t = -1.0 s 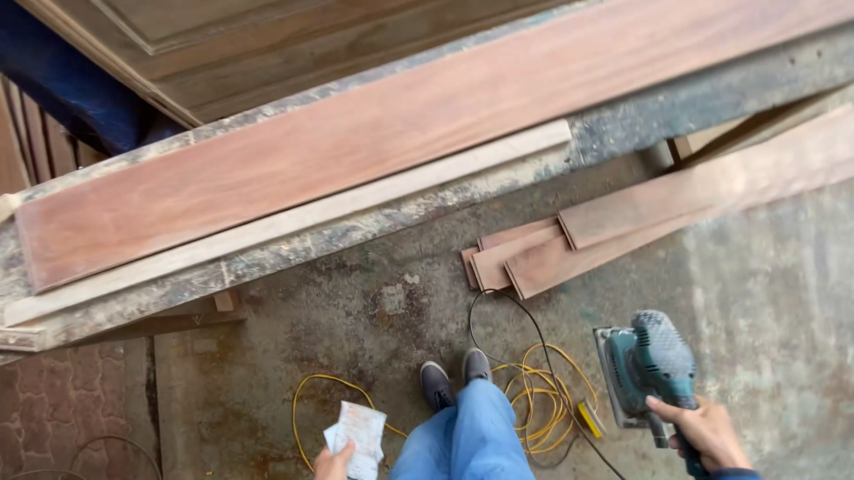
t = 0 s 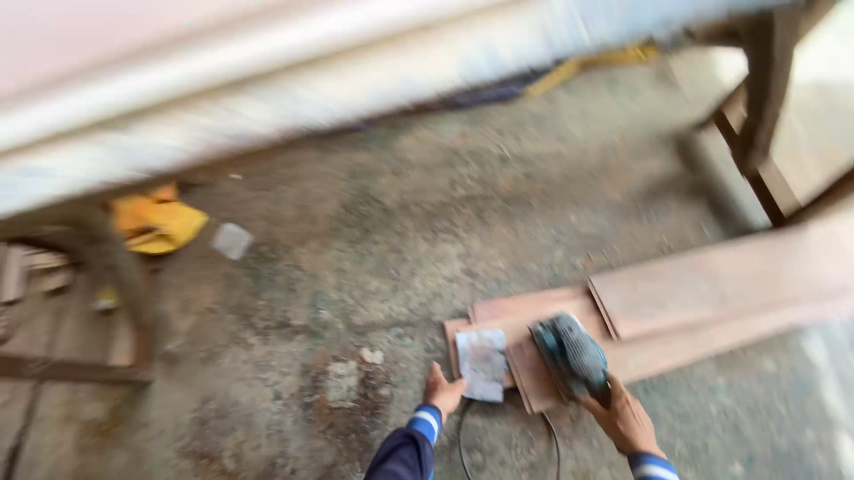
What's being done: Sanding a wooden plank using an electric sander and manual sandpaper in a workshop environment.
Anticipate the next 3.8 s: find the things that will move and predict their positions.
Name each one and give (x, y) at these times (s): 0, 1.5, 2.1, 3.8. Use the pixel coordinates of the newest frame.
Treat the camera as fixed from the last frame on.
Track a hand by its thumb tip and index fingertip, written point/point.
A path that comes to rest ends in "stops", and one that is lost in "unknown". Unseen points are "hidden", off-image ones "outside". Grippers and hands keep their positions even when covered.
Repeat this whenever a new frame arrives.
teal electric sander: (571, 356) (554, 337) stops
left hand: (468, 378)/(439, 363) outside outside outside/(281, 398)
right hand: (579, 394)/(600, 374) (522, 257)/(507, 229) (599, 434)/(596, 388) outside

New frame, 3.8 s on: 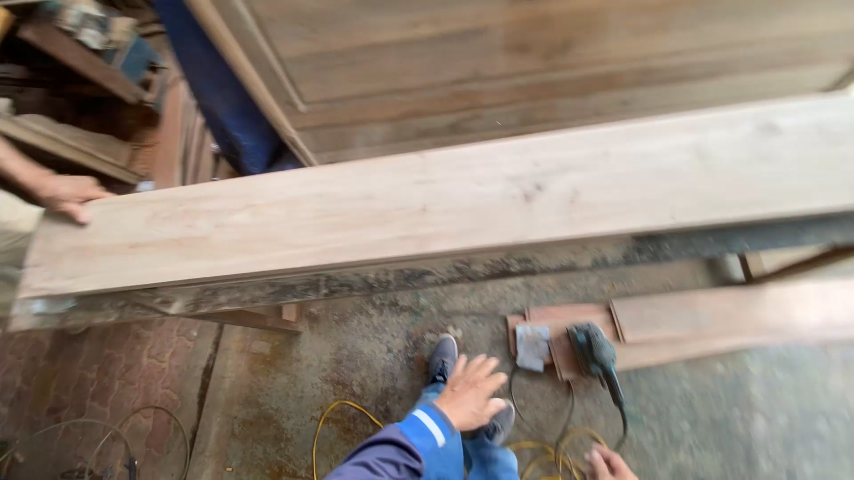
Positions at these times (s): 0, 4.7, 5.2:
grey-white sandpaper piece: (531, 345) (57, 315) (65, 326)
left hand: (503, 409)/(504, 378) (66, 316)/(49, 311) (62, 349)/(48, 360)

